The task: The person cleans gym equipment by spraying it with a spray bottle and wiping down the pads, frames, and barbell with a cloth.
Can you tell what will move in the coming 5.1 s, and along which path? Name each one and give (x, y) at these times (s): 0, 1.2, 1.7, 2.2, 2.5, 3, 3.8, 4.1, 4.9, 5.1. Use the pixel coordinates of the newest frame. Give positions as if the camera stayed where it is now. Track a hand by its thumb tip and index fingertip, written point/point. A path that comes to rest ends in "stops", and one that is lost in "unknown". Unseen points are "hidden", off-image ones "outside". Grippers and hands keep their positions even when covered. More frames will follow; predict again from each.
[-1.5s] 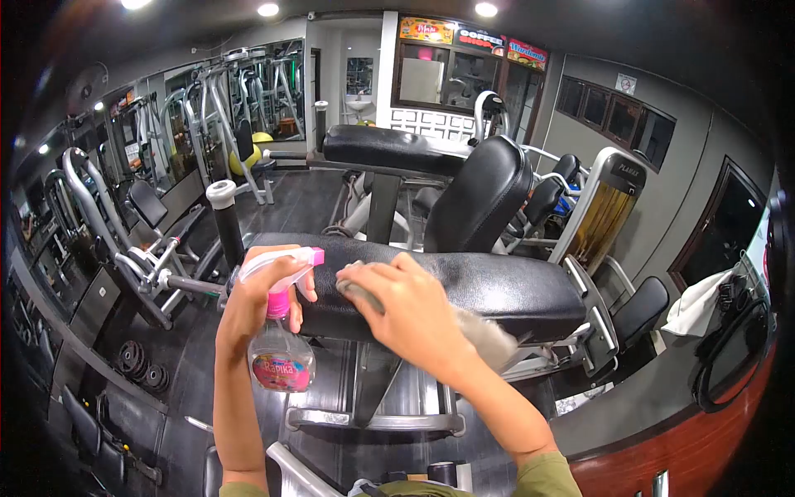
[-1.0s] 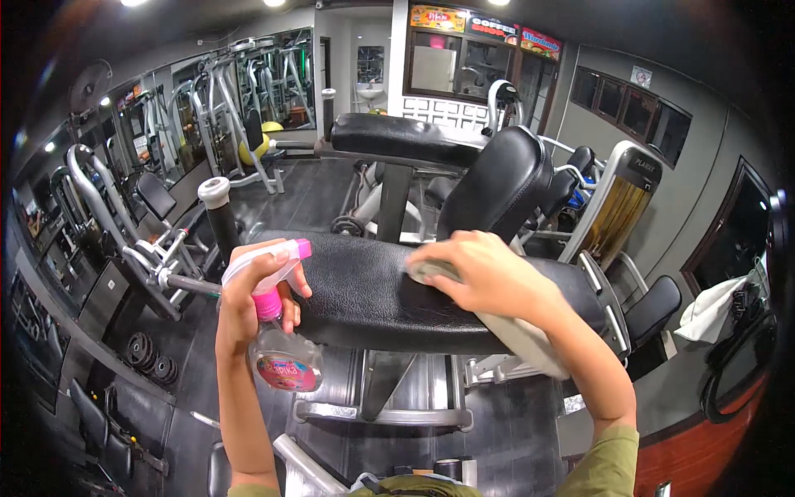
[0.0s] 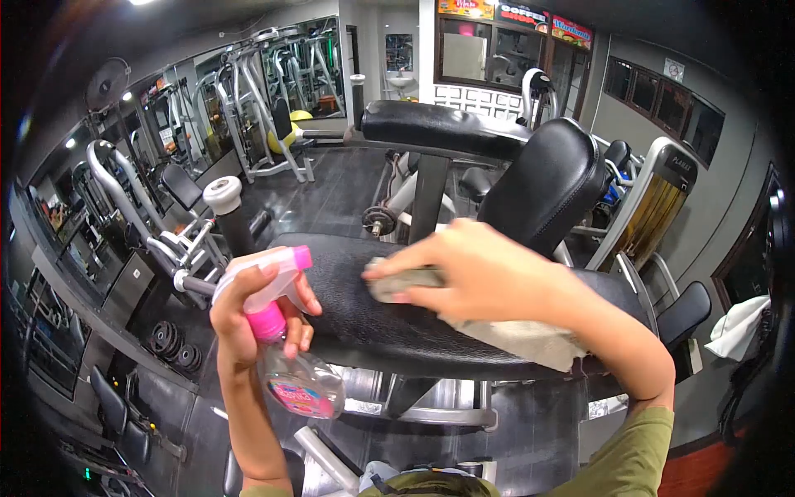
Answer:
clear spray bottle with pink nozzle: (283, 350) (237, 362) (230, 360) (230, 352) (199, 333) (213, 343) (244, 393) (239, 402) (240, 419) (241, 417)
beige cleaning cloth: (478, 323) (357, 283) (333, 322) (404, 309) (323, 274) (369, 263) (345, 367) (307, 361) (292, 334) (284, 356)
left hand: (261, 261)/(301, 284) (229, 297)/(263, 311) (215, 287)/(253, 306) (201, 279)/(248, 287) (175, 265)/(215, 284) (195, 298)/(233, 310) (243, 370)/(260, 368) (237, 385)/(255, 380) (225, 399)/(257, 394) (221, 394)/(256, 392)
right hand: (406, 296)/(383, 277) (343, 292)/(321, 273) (320, 327)/(301, 299) (272, 304)/(251, 279) (312, 279)/(291, 267) (310, 240)/(302, 226) (353, 394)/(310, 358) (314, 372)/(285, 352) (301, 353)/(273, 332) (299, 367)/(274, 343)

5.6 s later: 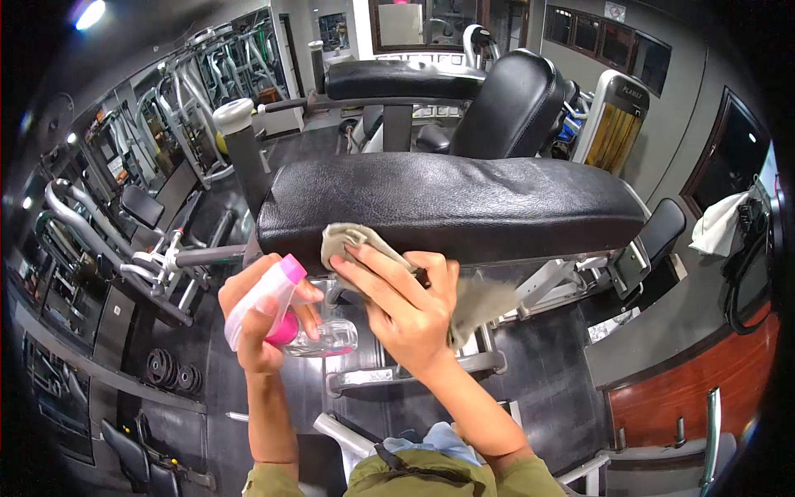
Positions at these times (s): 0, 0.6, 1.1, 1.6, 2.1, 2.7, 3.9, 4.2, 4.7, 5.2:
clear spray bottle with pink nozzle: (292, 328) (372, 297) (383, 291) (379, 297) (436, 308) (552, 278) (549, 269) (548, 266) (544, 274) (561, 309)
beige cleaning cloth: (373, 255) (434, 260) (465, 244) (547, 237) (570, 255) (599, 238) (633, 232) (607, 261) (587, 280) (592, 317)
left hand: (262, 295)/(303, 286) (355, 254)/(379, 254) (366, 242)/(374, 244) (360, 235)/(375, 242) (450, 258)/(437, 263) (571, 252)/(560, 256) (570, 254)/(548, 253) (568, 255)/(547, 253) (564, 257)/(550, 254) (579, 285)/(569, 291)
right hand: (377, 284)/(348, 259) (417, 287)/(401, 264) (445, 272)/(436, 246) (528, 253)/(542, 224) (561, 260)/(572, 233) (586, 255)/(602, 226) (622, 234)/(643, 219) (597, 262)/(617, 246) (578, 288)/(593, 271) (587, 317)/(593, 306)

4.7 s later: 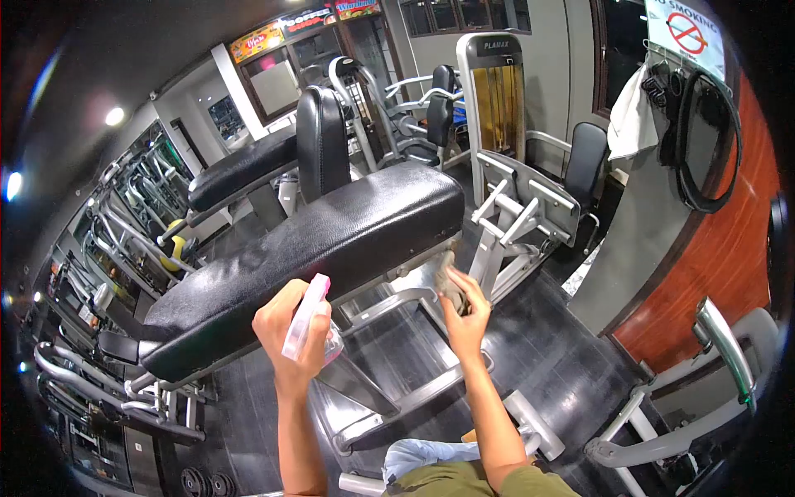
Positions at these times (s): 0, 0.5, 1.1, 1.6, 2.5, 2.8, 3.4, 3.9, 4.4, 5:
clear spray bottle with pink nozzle: (312, 326) (407, 331) (374, 359) (378, 374) (346, 403) (346, 407) (337, 416) (311, 432) (308, 425) (273, 408)
beige cleaning cloth: (447, 281) (482, 311) (461, 247) (463, 278) (457, 257) (415, 285) (404, 294) (365, 307) (369, 331) (317, 333)
left hand: (324, 302)/(321, 301) (414, 300)/(413, 308) (377, 323)/(383, 326) (368, 337)/(385, 341) (323, 374)/(347, 373) (322, 379)/(347, 377) (313, 390)/(337, 386) (284, 406)/(310, 402) (282, 400)/(306, 395) (249, 389)/(273, 380)
right hand: (443, 292)/(449, 269) (472, 315)/(480, 298) (451, 244)/(467, 230) (458, 265)/(471, 247) (444, 254)/(459, 241) (403, 281)/(420, 263) (390, 290)/(401, 286) (352, 306)/(368, 287) (340, 329)/(342, 305) (320, 350)/(305, 334)

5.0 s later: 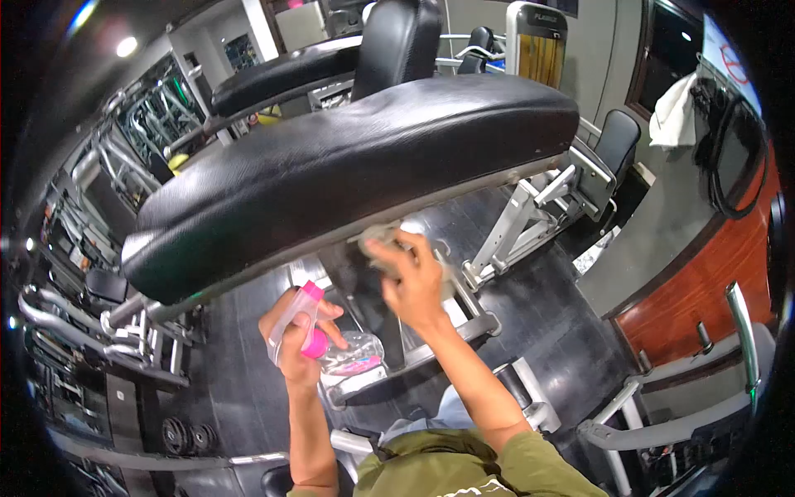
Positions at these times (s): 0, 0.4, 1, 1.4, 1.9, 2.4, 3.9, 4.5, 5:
clear spray bottle with pink nozzle: (323, 344) (294, 351) (259, 363) (229, 378) (211, 388) (187, 413) (322, 319) (309, 361) (303, 364)
beige cleaning cloth: (383, 246) (364, 257) (309, 276) (274, 291) (260, 303) (189, 322) (407, 334) (378, 288) (364, 287)
left hand: (293, 313)/(322, 303) (274, 326)/(304, 311) (236, 341)/(268, 327) (207, 360)/(235, 345) (187, 373)/(215, 357) (162, 403)/(186, 379) (328, 286)/(341, 291) (309, 334)/(320, 335) (301, 339)/(312, 340)
right hand: (380, 270)/(371, 245) (354, 269)/(344, 244) (314, 289)/(286, 267) (277, 296)/(247, 276) (258, 300)/(222, 281) (204, 329)/(165, 308) (427, 321)/(421, 295) (376, 291)/(382, 274) (364, 297)/(357, 280)

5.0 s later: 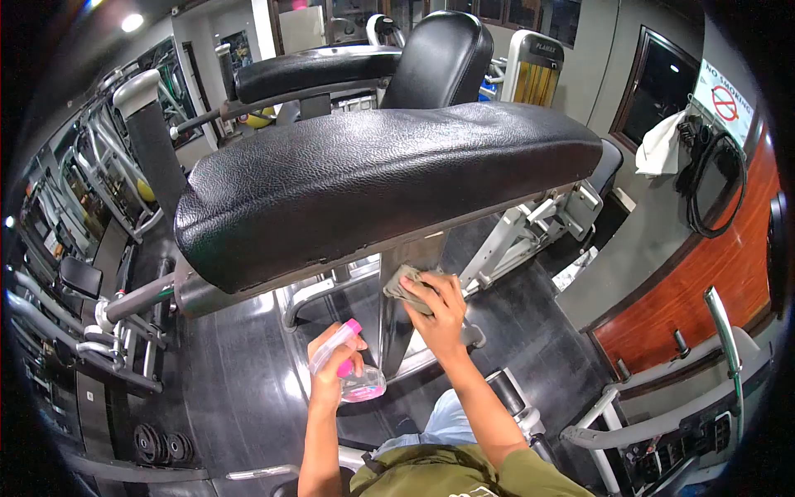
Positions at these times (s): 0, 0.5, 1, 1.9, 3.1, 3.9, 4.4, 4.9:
clear spray bottle with pink nozzle: (349, 367) (343, 372) (334, 373) (350, 381) (354, 392) (352, 395) (368, 389) (377, 389)
beige cleaning cloth: (410, 287) (395, 320) (414, 322) (436, 302) (398, 343) (417, 330) (407, 366) (415, 359)
left hand: (349, 339)/(357, 341) (345, 343)/(352, 348) (336, 348)/(343, 352) (353, 359)/(358, 362) (352, 369)/(360, 372) (348, 374)/(356, 374) (368, 368)/(374, 371) (377, 365)/(382, 368)
right hand: (406, 298)/(408, 280) (395, 325)/(387, 308) (409, 324)/(416, 307) (428, 298)/(438, 285) (394, 344)/(399, 333) (411, 331)/(420, 320) (410, 340)/(414, 336) (412, 339)/(413, 336)

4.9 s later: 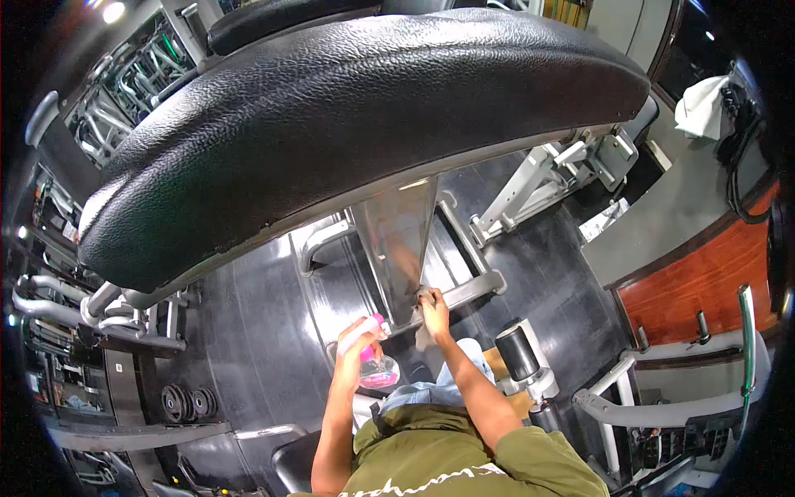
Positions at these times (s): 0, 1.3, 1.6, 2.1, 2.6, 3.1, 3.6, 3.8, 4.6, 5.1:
clear spray bottle with pink nozzle: (371, 355) (591, 233) (618, 225) (660, 246) (687, 243) (709, 254) (712, 284) (708, 297) (699, 304) (701, 287)
beige cleaning cloth: (424, 313) (617, 284) (634, 279) (652, 325) (677, 294) (690, 307) (701, 337) (705, 340) (696, 342) (699, 321)
left hand: (371, 329)/(379, 331) (603, 229)/(601, 236) (632, 222)/(629, 228) (671, 254)/(668, 256) (695, 254)/(693, 255) (715, 264)/(712, 265) (717, 296)/(715, 298) (714, 310)/(711, 310) (703, 316)/(700, 311) (704, 294)/(702, 294)
right hand: (421, 291)/(423, 287) (621, 281)/(625, 274) (643, 275)/(644, 271) (660, 326)/(660, 324) (683, 300)/(685, 308) (695, 308)/(697, 322) (704, 337)/(703, 342) (708, 340)/(707, 346) (698, 339)/(699, 345) (699, 321)/(700, 323)

